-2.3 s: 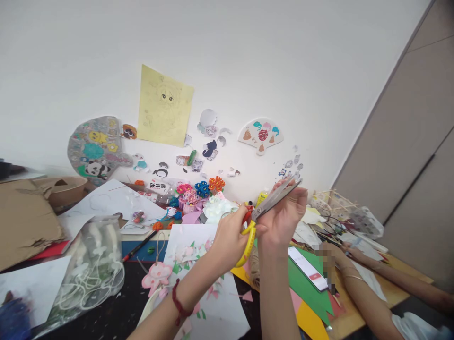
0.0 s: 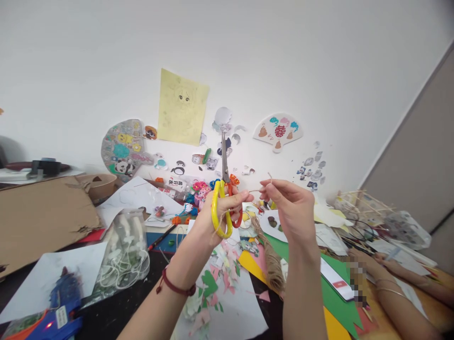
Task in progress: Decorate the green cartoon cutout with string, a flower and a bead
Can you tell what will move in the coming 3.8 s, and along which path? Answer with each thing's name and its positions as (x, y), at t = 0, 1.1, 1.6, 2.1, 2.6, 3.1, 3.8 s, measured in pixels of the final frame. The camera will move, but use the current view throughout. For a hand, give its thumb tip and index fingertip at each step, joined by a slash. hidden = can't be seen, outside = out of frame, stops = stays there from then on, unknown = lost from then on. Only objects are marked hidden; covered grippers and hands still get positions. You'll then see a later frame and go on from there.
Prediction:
scissors with yellow and red handles: (226, 181) (253, 197) (253, 198) (253, 199) (253, 199) (253, 200) (250, 194)
short piece of jute twine: (257, 191) (295, 183) (297, 184) (299, 184) (301, 185) (304, 185) (308, 177)
left hand: (252, 191)/(237, 198) (253, 206)/(244, 199) (254, 207)/(245, 203) (257, 208)/(247, 206) (258, 209)/(246, 208) (259, 210)/(244, 210) (250, 205)/(241, 205)
right hand: (266, 186)/(265, 183) (301, 181)/(298, 183) (306, 182)/(299, 185) (308, 182)/(301, 190) (309, 182)/(302, 188) (310, 181)/(303, 185) (312, 180)/(307, 180)

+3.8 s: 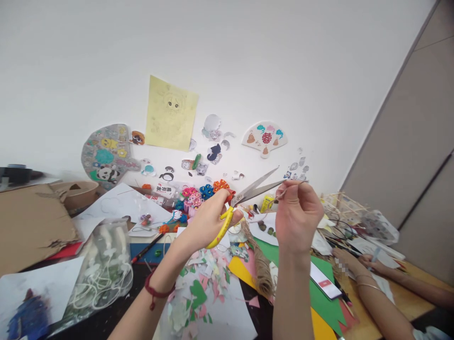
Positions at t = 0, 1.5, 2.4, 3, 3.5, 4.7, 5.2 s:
scissors with yellow and red handles: (237, 199) (238, 205) (236, 193) (234, 195) (237, 197) (201, 271) (177, 308)
short piece of jute twine: (287, 182) (290, 184) (283, 184) (271, 184) (269, 183) (224, 280) (226, 282)
left hand: (237, 210)/(228, 210) (243, 218)/(220, 215) (261, 209)/(244, 225) (259, 214)/(238, 215) (261, 214)/(236, 214) (205, 289)/(185, 293) (181, 309)/(174, 298)
right hand: (291, 185)/(287, 184) (295, 183)/(292, 184) (288, 182)/(285, 184) (272, 180)/(270, 181) (273, 179)/(269, 179) (226, 278)/(227, 282) (235, 276)/(239, 281)

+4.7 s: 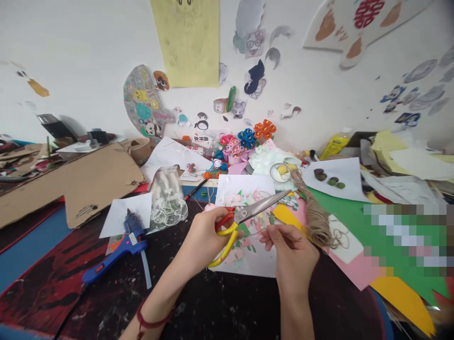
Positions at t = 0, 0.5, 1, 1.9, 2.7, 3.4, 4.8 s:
scissors with yellow and red handles: (240, 215) (220, 239) (211, 213) (222, 235) (214, 233) (208, 205) (214, 192)
short piece of jute twine: (267, 227) (269, 229) (268, 186) (260, 197) (249, 203) (243, 208) (242, 204)
left hand: (245, 231)/(225, 231) (223, 241)/(217, 231) (214, 234)/(210, 213) (223, 255)/(214, 251) (223, 246)/(213, 258) (238, 218)/(220, 229) (239, 214)/(222, 212)
right hand: (269, 225)/(271, 228) (281, 226)/(285, 231) (272, 187)/(276, 195) (268, 192)/(276, 203) (261, 190)/(265, 202) (253, 205)/(257, 212) unknown

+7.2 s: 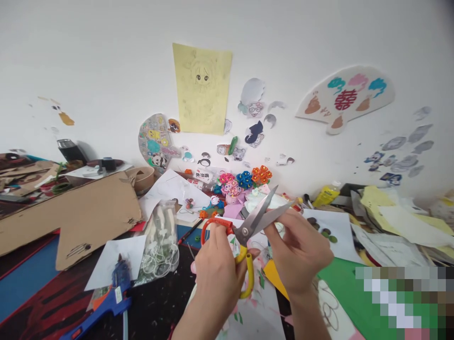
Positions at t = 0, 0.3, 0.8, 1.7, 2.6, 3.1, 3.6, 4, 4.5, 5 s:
scissors with yellow and red handles: (243, 233) (241, 233) (241, 233) (234, 234) (235, 237) (236, 240) (235, 241) (242, 202) (252, 204) (229, 188)
short piece of jute twine: (268, 212) (265, 213) (264, 212) (258, 215) (261, 217) (263, 223) (265, 225) (271, 205) (275, 209) (269, 205)
left hand: (248, 244)/(232, 236) (247, 241)/(231, 237) (245, 244)/(231, 242) (237, 251)/(233, 246) (238, 255)/(236, 253) (240, 254)/(230, 256) (240, 255)/(227, 264) (252, 215)/(245, 214) (284, 227)/(269, 220) (260, 206)/(252, 204)
right hand: (270, 217)/(265, 222) (267, 216)/(263, 221) (266, 217)/(261, 217) (269, 211)/(264, 206) (273, 214)/(269, 210) (277, 216)/(273, 211) (280, 217)/(277, 215) (294, 209)/(290, 214) (299, 214)/(294, 218) (283, 214)/(277, 216)

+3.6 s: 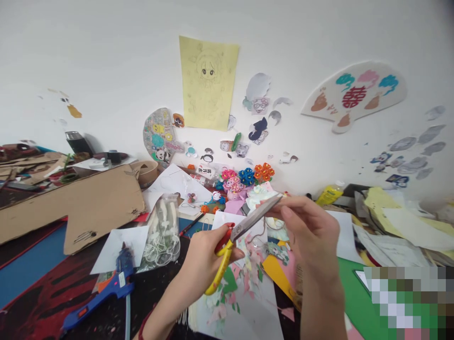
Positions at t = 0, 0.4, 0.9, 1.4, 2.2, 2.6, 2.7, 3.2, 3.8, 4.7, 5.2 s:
scissors with yellow and red handles: (236, 232) (244, 194) (253, 196) (231, 180) (221, 179) (250, 190) (251, 191) (241, 185) (254, 202) (253, 209) (255, 212)
short piece of jute twine: (266, 216) (272, 197) (276, 200) (271, 196) (262, 207) (286, 205) (294, 206) (312, 214) (335, 217) stops
left hand: (240, 245)/(227, 254) (253, 207)/(246, 206) (285, 217)/(270, 212) (261, 197)/(253, 196) (255, 204)/(247, 204) (264, 215)/(259, 215) (261, 209)/(258, 208) (245, 199)/(238, 190) (255, 215)/(242, 207) (256, 223)/(242, 218) (258, 227)/(241, 220)
right hand: (281, 208)/(278, 207) (295, 201)/(291, 206) (300, 205)/(295, 209) (284, 205)/(278, 208) (275, 207)/(279, 202) (298, 207)/(301, 206) (310, 210)/(312, 207) (323, 212)/(325, 210) (335, 217)/(338, 211) (342, 222)/(345, 216) (344, 223)/(347, 217)

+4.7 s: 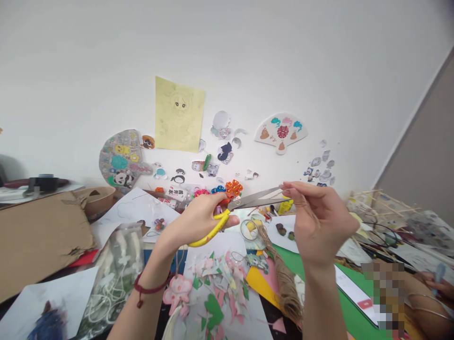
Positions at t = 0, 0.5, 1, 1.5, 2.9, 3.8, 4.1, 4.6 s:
short piece of jute twine: (287, 188) (288, 188) (291, 186) (294, 187) (298, 188) stops
right hand: (293, 192)/(293, 187) (294, 192)/(294, 187) (296, 193)/(298, 187) (298, 192)/(301, 187) (303, 191)/(308, 187) stops

